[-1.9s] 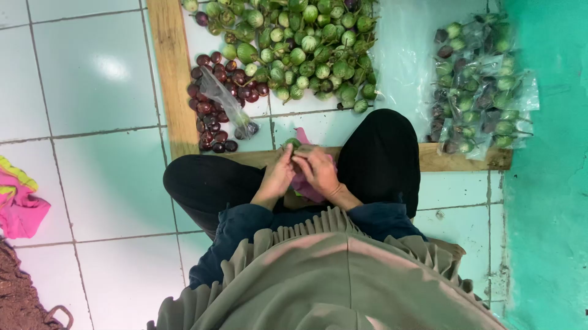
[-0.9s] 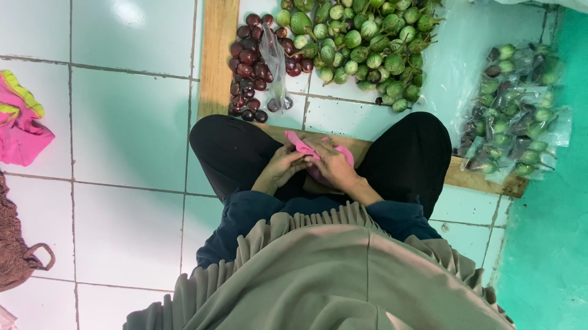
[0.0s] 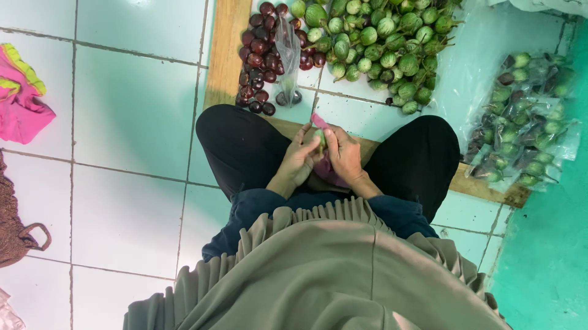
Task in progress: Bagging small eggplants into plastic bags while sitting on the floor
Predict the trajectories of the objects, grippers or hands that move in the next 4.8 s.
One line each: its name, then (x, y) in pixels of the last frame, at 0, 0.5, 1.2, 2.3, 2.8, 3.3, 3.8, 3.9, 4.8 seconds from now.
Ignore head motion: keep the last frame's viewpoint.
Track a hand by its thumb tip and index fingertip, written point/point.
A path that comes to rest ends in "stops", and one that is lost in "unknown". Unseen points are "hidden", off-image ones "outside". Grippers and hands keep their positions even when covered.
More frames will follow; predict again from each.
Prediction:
small round green eggplant: (319, 138) (322, 126) (318, 142) (322, 141) (320, 136) (324, 141) (320, 133) (319, 129) (313, 130)
pink wiping cloth: (327, 160) (335, 148) (332, 149) (333, 159) (329, 155) (330, 155) (326, 156) (326, 155) (337, 160)
left hand: (319, 138)/(310, 123) (318, 119)/(322, 117) (329, 137)/(322, 132) (314, 134)/(324, 135) (314, 131)/(320, 129) (324, 138)/(326, 123) (320, 136)/(320, 117) (313, 131)/(316, 111) (318, 134)/(310, 110)
right hand: (326, 129)/(324, 132) (338, 135)/(336, 111) (330, 135)/(327, 120) (335, 142)/(335, 137) (335, 145)/(333, 134) (336, 140)/(332, 122) (334, 139)/(331, 126) (336, 139)/(332, 128) (327, 115)/(323, 107)

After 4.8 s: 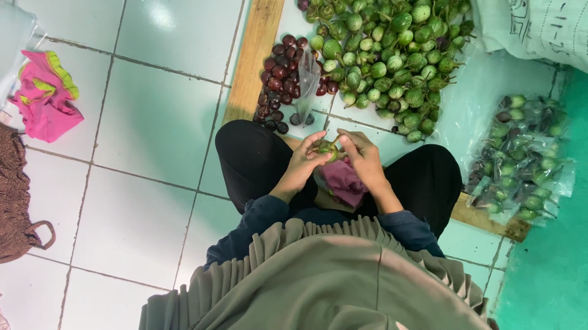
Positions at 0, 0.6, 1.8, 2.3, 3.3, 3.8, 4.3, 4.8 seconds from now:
small round green eggplant: (326, 149) (345, 132) hidden hidden (409, 131) (398, 133) (390, 142) (382, 156)
clear plastic bag of eggplants: (305, 89) (307, 93) (305, 109) (323, 106) (435, 91) (413, 91) (402, 98) (385, 118)
left hand: (331, 154)/(324, 132) (302, 76)/(307, 64) (300, 98)/(296, 99) (311, 102)/(309, 105) (402, 175)/(408, 85) (388, 151)/(383, 105) (386, 156)/(378, 118) (369, 171)/(371, 146)
right hand: (341, 137)/(337, 130) (359, 120)/(355, 127) (304, 93)/(308, 94) (355, 94)/(354, 75) (437, 114)/(416, 104) (418, 111)/(409, 118) (386, 124)/(397, 103) (397, 105)/(387, 114)

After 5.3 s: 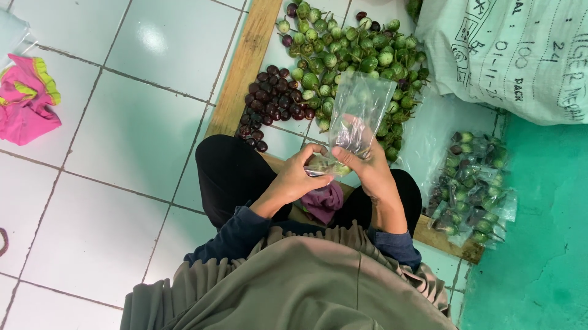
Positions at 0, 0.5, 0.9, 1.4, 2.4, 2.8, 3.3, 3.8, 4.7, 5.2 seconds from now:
small round green eggplant: (341, 168) (342, 163) (327, 151) (340, 141) (340, 182) (342, 172) (336, 185) (330, 176) (332, 175) (336, 180)
clear plastic bag of eggplants: (347, 136) (346, 138) (326, 140) (333, 142) (348, 168) (348, 162) (347, 165) (331, 149) (336, 155) (329, 158)
left hand: (329, 182)/(328, 155) (335, 175)/(328, 151) (317, 161)/(319, 165) (321, 171)/(328, 164) (325, 208)/(333, 165) (325, 192)/(324, 178) (330, 200)/(337, 168) (327, 187)/(327, 169) (320, 182)/(319, 158) (323, 180)/(324, 170)
right hand: (328, 150)/(344, 118) (336, 143)/(349, 118) (349, 148)/(350, 119) (343, 151)/(352, 126) (397, 132)/(362, 124) (391, 128)/(369, 103) (383, 126)/(362, 109) (344, 143)/(349, 109) (336, 149)/(337, 158) (337, 150)/(336, 153)

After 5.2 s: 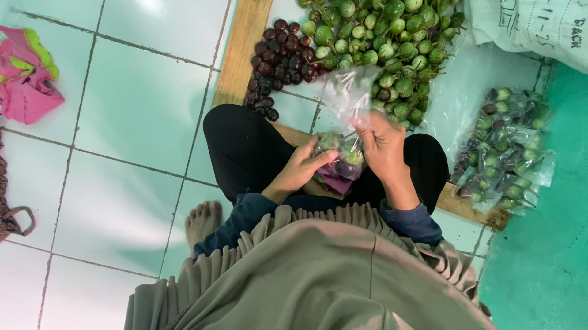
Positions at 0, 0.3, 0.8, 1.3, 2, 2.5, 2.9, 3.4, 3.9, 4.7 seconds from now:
small round green eggplant: (353, 153) (343, 160) (354, 153) (351, 164) (346, 154) (339, 160) (341, 164) (343, 172) (344, 173) (342, 160)
clear plastic bag of eggplants: (345, 128) (329, 148) (352, 125) (348, 138) (353, 137) (344, 146) (350, 138) (352, 141) (356, 131) (347, 127)
left hand: (338, 153)/(339, 141) (325, 150)/(330, 144) (347, 161)/(344, 145) (342, 169)/(344, 147) (342, 170)/(345, 149) (334, 168)/(342, 149) (346, 158)/(347, 150) (347, 162)/(354, 156) (347, 154)/(354, 161) (341, 141)/(354, 145)
right hand: (354, 119)/(353, 122) (345, 135)/(343, 142) (362, 119)/(358, 128) (373, 123)/(364, 129) (373, 116)/(392, 113) (349, 136)/(360, 109) (342, 132)/(364, 136) (348, 97)/(367, 90) (371, 64)/(380, 61) (371, 132)/(349, 127)

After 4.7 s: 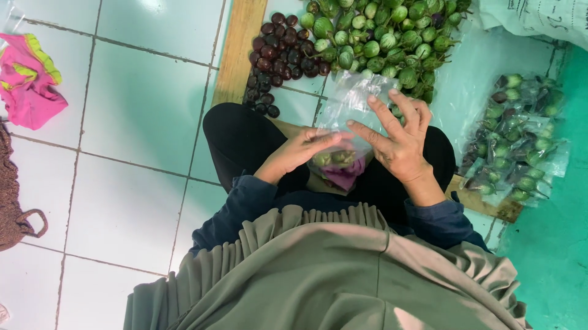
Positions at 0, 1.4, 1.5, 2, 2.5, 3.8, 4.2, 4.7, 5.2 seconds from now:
small round green eggplant: (343, 158) (343, 123) (345, 119) hidden hidden hidden (335, 128) stops
clear plastic bag of eggplants: (346, 124) (338, 129) (340, 127) (342, 123) (351, 107) (335, 128) (330, 134) stops
left hand: (340, 138)/(354, 141) (325, 139)/(329, 123) (330, 128)/(329, 123) (337, 127)/(333, 115) (336, 109)/(339, 112) (330, 133)/(331, 130) (321, 158)/(333, 135) (323, 160)/(323, 152) (324, 158)/(329, 142)
right hand: (371, 127)/(349, 123) (341, 153)/(347, 151) (343, 142)/(352, 142) (349, 122)/(360, 123) (352, 113)/(365, 114) (348, 130)/(348, 128) (343, 142)/(352, 128) (344, 147)/(349, 132) (332, 165)/(339, 151)

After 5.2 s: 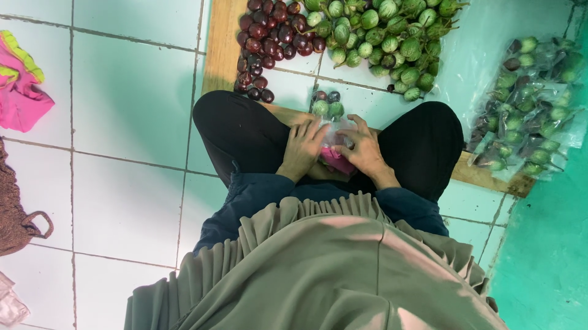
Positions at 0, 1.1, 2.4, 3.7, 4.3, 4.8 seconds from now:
small round green eggplant: (335, 109) (335, 110) (335, 108) (382, 110) hidden hidden
clear plastic bag of eggplants: (329, 115) (328, 111) (325, 107) (383, 99) (526, 119) (575, 97)
left hand: (323, 141)/(328, 125) (320, 129)/(322, 125) (320, 118)/(313, 123) (377, 93)/(366, 85) (534, 117)/(526, 104) (586, 107)/(562, 95)
right hand: (332, 148)/(339, 133) (342, 126)/(352, 129) (334, 121)/(339, 118) (402, 105)/(389, 112) (562, 121)/(550, 117) outside

